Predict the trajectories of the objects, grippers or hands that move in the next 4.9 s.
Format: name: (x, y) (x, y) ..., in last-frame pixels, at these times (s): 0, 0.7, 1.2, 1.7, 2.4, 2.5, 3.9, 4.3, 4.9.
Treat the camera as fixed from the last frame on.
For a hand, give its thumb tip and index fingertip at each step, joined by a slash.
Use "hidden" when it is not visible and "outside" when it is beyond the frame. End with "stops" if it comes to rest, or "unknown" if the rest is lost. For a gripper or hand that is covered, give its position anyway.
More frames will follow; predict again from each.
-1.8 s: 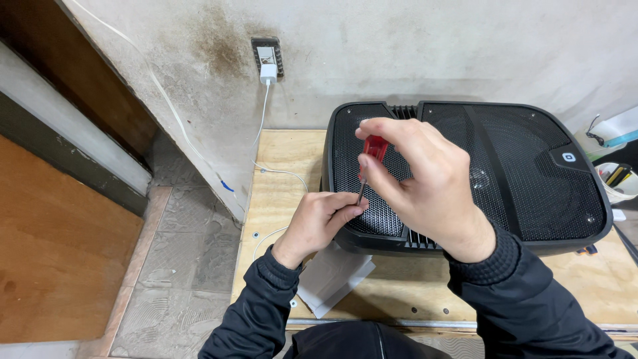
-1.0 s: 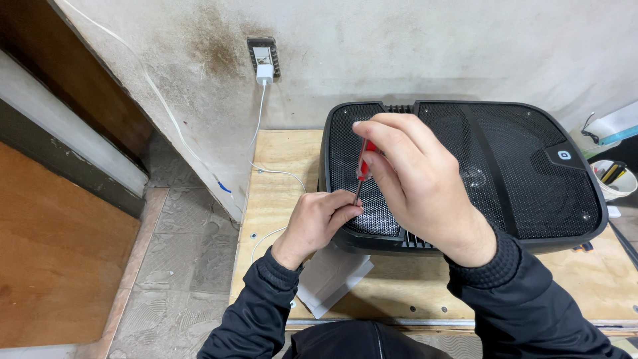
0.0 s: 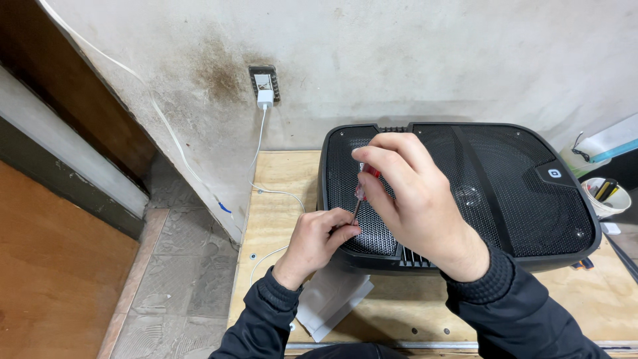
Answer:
right hand: (368, 167)/(362, 152) (354, 183)/(360, 149) (354, 187)/(358, 148) (355, 187)/(360, 148) (357, 188)/(361, 152) (357, 188)/(361, 152) (362, 174)/(365, 156) (362, 177)/(374, 148) (372, 170)/(371, 150)

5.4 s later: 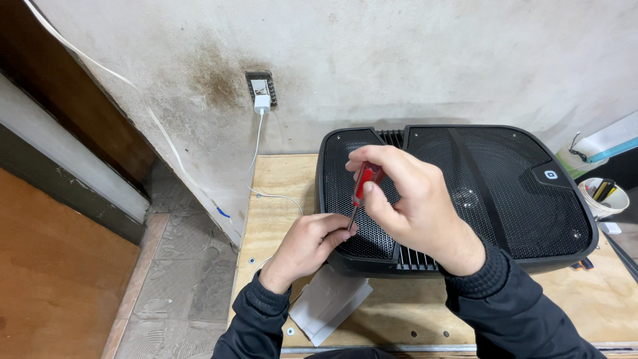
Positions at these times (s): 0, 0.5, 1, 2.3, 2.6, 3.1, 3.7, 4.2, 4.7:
right hand: (370, 180)/(355, 158) (361, 174)/(355, 147) (352, 182)/(346, 151) (361, 176)/(351, 159) (339, 188)/(348, 151) (357, 178)/(349, 158) (355, 172)/(359, 153) (353, 179)/(347, 149) (355, 183)/(343, 159)

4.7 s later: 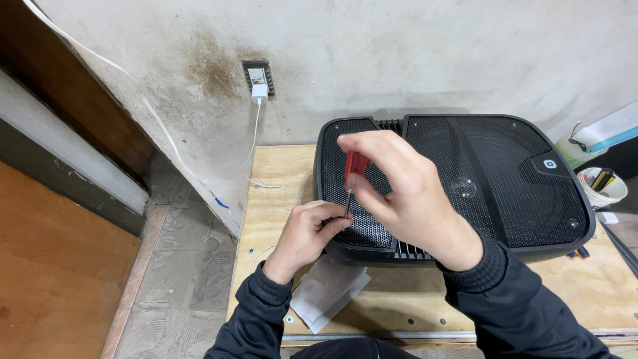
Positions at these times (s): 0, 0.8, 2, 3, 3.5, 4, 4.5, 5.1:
right hand: (355, 172)/(343, 147) (356, 174)/(361, 148) (360, 166)/(345, 145) (365, 167)/(361, 136) (361, 160)/(354, 148) (351, 168)/(372, 153) (377, 164)/(357, 146) (376, 159)/(357, 140)

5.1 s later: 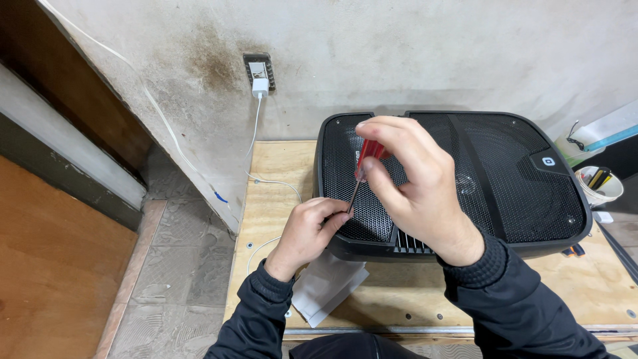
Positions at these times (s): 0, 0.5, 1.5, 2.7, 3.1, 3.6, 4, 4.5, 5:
red-handled screwdriver: (361, 175) (359, 174) (365, 172) (376, 173) (396, 175) (441, 202) (480, 258) (520, 285) (537, 306)
small dark screw: hidden hidden hidden (344, 207) (333, 208) (324, 255) hidden hidden hidden
left hand: (348, 215)/(350, 210) (346, 212)/(352, 207) (348, 225)/(347, 210) (348, 213)/(342, 213) (338, 210)/(334, 209) (331, 259)/(321, 260) (366, 294)/(366, 291) (369, 301)/(370, 304) (370, 308)/(374, 299)
right hand: (382, 152)/(363, 132) (371, 153)/(370, 126) (381, 153)/(364, 120) (382, 158)/(380, 128) (411, 164)/(432, 128) (475, 195)/(509, 174) (517, 262)/(551, 242) (561, 285)/(594, 269) (578, 305)/(614, 293)

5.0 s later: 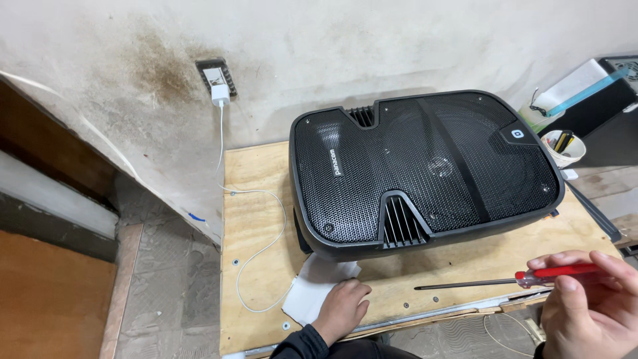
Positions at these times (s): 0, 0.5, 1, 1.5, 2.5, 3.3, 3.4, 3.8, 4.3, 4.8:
red-handled screwdriver: (524, 278) (515, 304) (578, 250) (497, 174) (472, 164) (477, 172) (476, 172) (477, 168) (477, 173) (485, 174)
left hand: (367, 302)/(369, 292) (368, 305)/(370, 291) (385, 284)/(388, 281) (447, 216)/(450, 204) (442, 209)/(439, 208) stops
right hand: (562, 272)/(593, 256) (560, 304)/(598, 289) (596, 233)/outside (498, 151)/(527, 113) (466, 149)/(478, 108) (478, 156)/(469, 131) (479, 155)/(469, 129) (485, 149)/(474, 109) (461, 157)/(478, 122) (483, 147)/(486, 114)

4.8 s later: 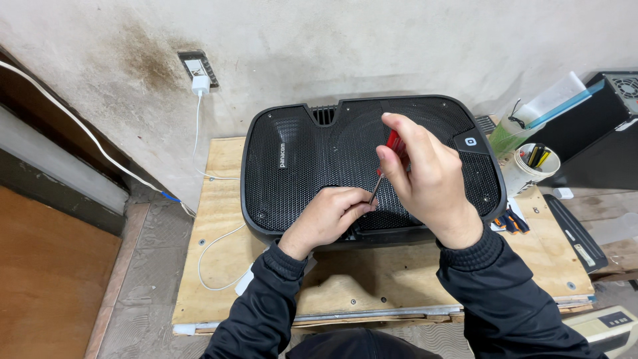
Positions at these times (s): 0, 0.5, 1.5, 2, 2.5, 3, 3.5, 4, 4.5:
red-handled screwdriver: (384, 170) (382, 167) (390, 163) (403, 173) (381, 169) (386, 163) (380, 160) (378, 162) (378, 165)
folded white paper: (244, 282) (288, 272) (189, 211) (239, 161) stops
left hand: (374, 203)/(377, 203) (276, 264)/(279, 267) (196, 227)/(193, 213) (237, 153)/(223, 153) (316, 160)/(326, 156) (382, 200)/(384, 200) (381, 199)/(383, 195) stops
right hand: (383, 143)/(385, 111) (384, 145)/(391, 117) (400, 133)/(403, 110) (419, 151)/(425, 124) (381, 144)/(382, 117) (359, 147)/(387, 142) (369, 143)/(382, 138) (361, 151)/(382, 107) (377, 146)/(375, 121)

